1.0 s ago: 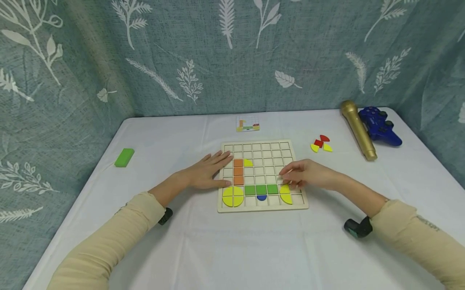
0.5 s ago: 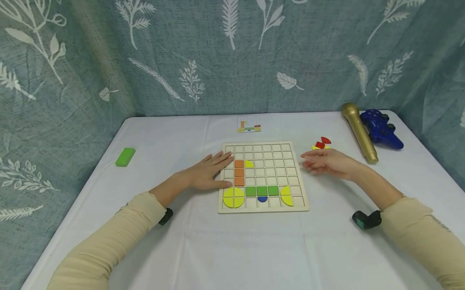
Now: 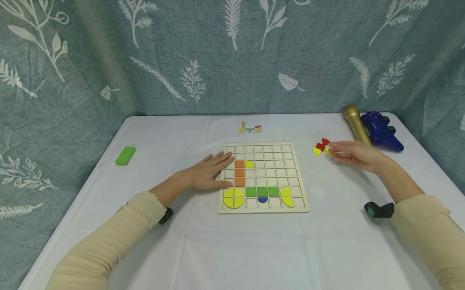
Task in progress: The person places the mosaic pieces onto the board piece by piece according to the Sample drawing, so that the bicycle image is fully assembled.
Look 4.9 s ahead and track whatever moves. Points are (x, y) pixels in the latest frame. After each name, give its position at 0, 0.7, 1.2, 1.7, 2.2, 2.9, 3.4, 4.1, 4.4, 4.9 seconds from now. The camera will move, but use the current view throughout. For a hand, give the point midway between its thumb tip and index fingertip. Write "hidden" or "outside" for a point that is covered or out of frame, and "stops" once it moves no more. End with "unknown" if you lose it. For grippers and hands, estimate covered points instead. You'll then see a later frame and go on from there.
yellow quarter-circle mosaic piece: (328, 151) (328, 150) (328, 150) (326, 146) (313, 163) (298, 181) (295, 189) stops
right hand: (317, 145) (315, 147) (312, 148) (310, 147) (302, 161) (287, 179) (285, 187) (285, 183) (291, 170) (312, 150)

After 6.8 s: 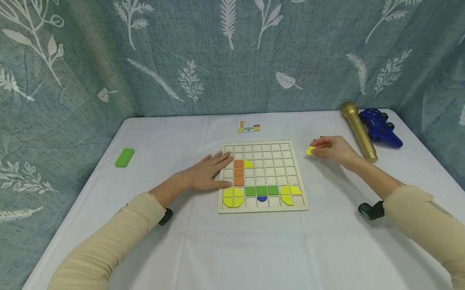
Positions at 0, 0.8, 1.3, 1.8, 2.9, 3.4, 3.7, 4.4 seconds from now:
yellow quarter-circle mosaic piece: (310, 150) (301, 182) (298, 195) (297, 198) stops
right hand: (300, 150) (290, 179) (287, 192) (287, 195) (289, 189) (308, 165) (317, 151) (315, 137)

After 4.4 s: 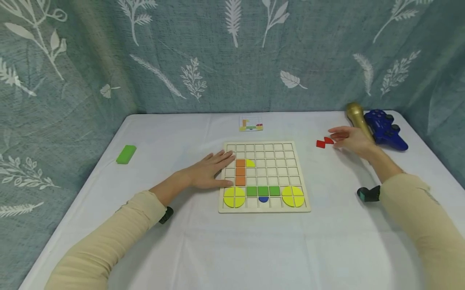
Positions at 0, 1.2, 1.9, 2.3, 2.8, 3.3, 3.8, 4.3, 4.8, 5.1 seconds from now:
red quarter-circle mosaic piece: (328, 140) (326, 139) (326, 138) (327, 134) (312, 149) (291, 170) (284, 180) stops
right hand: (318, 138) (312, 137) (310, 137) (313, 133) (300, 149) (281, 168) (274, 177) (272, 173) (270, 172) (274, 159)

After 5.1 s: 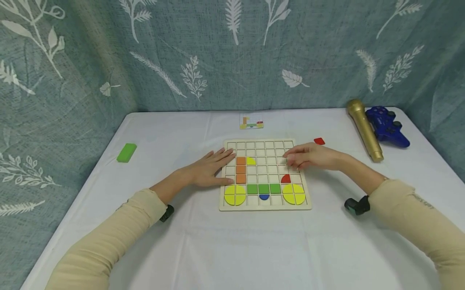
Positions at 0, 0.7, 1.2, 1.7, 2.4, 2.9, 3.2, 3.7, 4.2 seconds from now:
red square mosaic piece: (319, 141) (319, 141) (318, 143) (318, 146) (324, 140) (314, 151) (306, 163) (300, 175) hidden
right hand: (276, 158) (300, 123) (303, 129) (304, 140) (309, 141) (303, 149) (295, 161) (289, 173) unknown

